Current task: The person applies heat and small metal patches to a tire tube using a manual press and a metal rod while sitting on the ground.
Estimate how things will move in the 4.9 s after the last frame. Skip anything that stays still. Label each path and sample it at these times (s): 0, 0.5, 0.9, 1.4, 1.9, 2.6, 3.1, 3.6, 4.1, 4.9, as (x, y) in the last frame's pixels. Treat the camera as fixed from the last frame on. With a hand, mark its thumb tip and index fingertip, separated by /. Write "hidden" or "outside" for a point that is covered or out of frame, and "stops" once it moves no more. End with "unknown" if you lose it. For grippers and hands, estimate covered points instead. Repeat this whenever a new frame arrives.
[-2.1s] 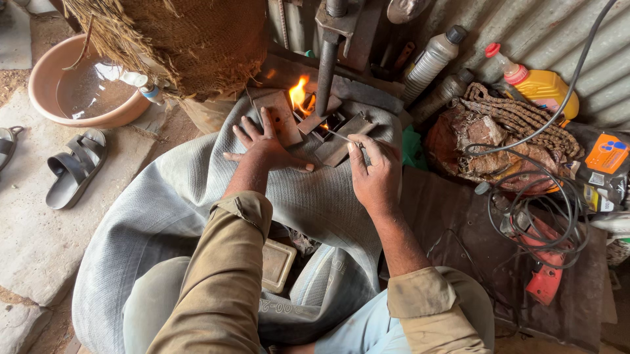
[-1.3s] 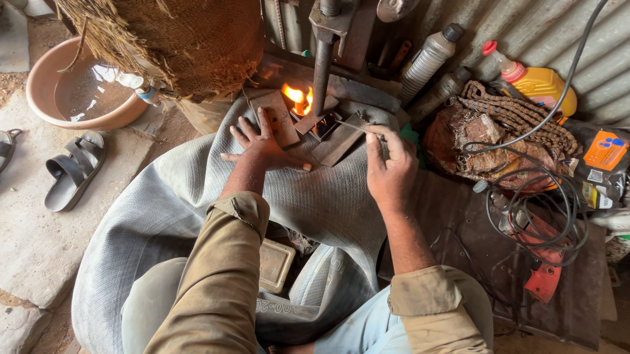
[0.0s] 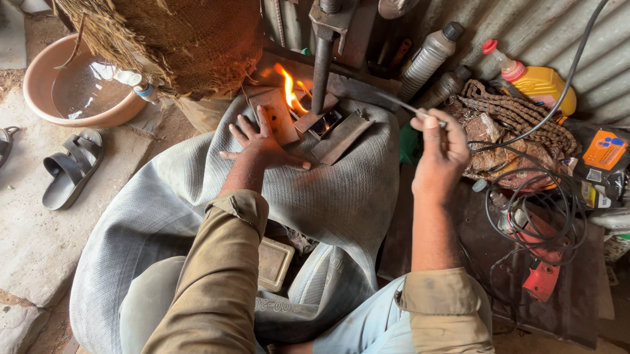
thin metal rod: (411, 108) (416, 113) (413, 181) (377, 171) (360, 159) (259, 195) (244, 205) (228, 199) (202, 235) (259, 207)
left hand: (310, 170)/(257, 107) (307, 164)/(244, 110) (329, 172)/(303, 145) (363, 256)/(354, 215) (310, 281)/(299, 241) (265, 206)/(276, 202) (240, 196)/(257, 192) (234, 233)/(239, 225) (205, 246)/(214, 250) (291, 189)/(294, 187)
right hand: (431, 120)/(431, 111) (441, 134)/(440, 123) (435, 198)/(435, 185) (395, 185)/(396, 171) (375, 170)/(376, 158) (296, 213)/(292, 208) (487, 265)/(486, 267) (379, 229)/(384, 232) (292, 179)/(298, 181) (448, 220)/(451, 217)

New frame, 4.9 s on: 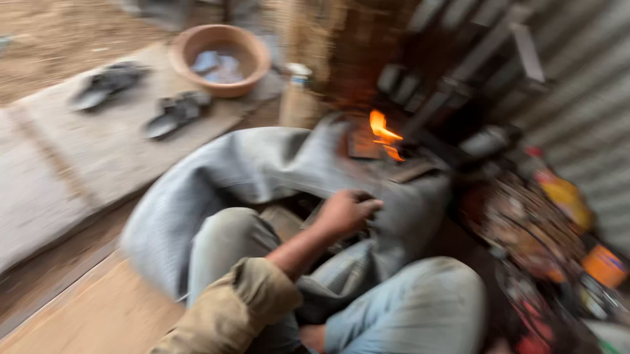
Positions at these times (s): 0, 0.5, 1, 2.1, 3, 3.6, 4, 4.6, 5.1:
thin metal rod: (348, 208) (380, 206) (375, 172) (436, 171) (429, 172) (427, 170) (428, 170) stops
left hand: (382, 204)/(377, 204) (376, 188)/(376, 195) (366, 185)/(362, 189) (380, 248)/(371, 247) (390, 233)/(375, 190) (381, 257)/(379, 194) (371, 264)/(381, 197) (377, 260)/(386, 194) (377, 263)/(386, 196)
right hand: (478, 280)/(478, 280) (384, 217)/(387, 210) (393, 184)/(392, 182) (450, 177)/(450, 179) (442, 176)/(443, 179) (439, 176)/(441, 178) (438, 174)/(439, 176) (443, 173)/(446, 173) (444, 176)/(448, 178)

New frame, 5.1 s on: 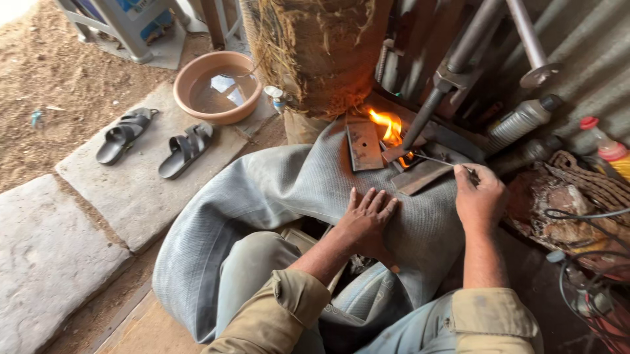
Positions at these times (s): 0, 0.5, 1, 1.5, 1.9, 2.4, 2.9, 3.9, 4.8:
thin metal rod: (443, 163) (438, 160) (434, 163) (430, 164) (432, 165) (431, 164) (433, 163) stops
right hand: (458, 165)/(464, 166) (455, 164)/(459, 164) (446, 166)/(449, 167) (437, 168)/(441, 167) (437, 167)/(441, 166) (440, 166)/(444, 166) (445, 166)/(447, 167) stops

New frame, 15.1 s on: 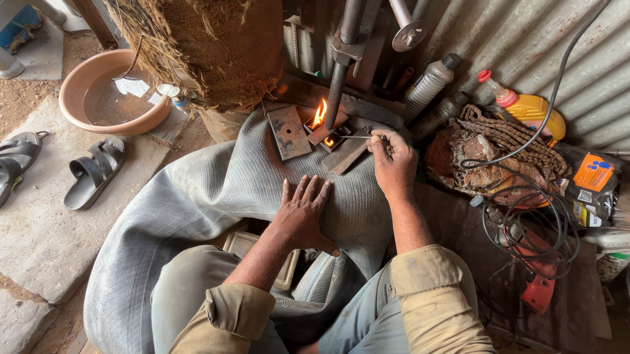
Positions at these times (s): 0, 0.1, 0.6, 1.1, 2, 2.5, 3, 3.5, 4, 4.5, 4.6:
thin metal rod: (362, 137) (363, 137) (362, 137) (361, 136) (367, 156) (379, 145) (378, 130) (371, 139) stops
right hand: (373, 138)/(371, 134) (374, 137)/(371, 134) (374, 138)/(372, 133) (376, 136)/(373, 132) (380, 169)/(382, 162) (393, 155)/(390, 152) (404, 129)/(399, 131) (393, 141)/(389, 138) (388, 143)/(389, 139) (386, 152)/(388, 147) (388, 151)/(390, 148)

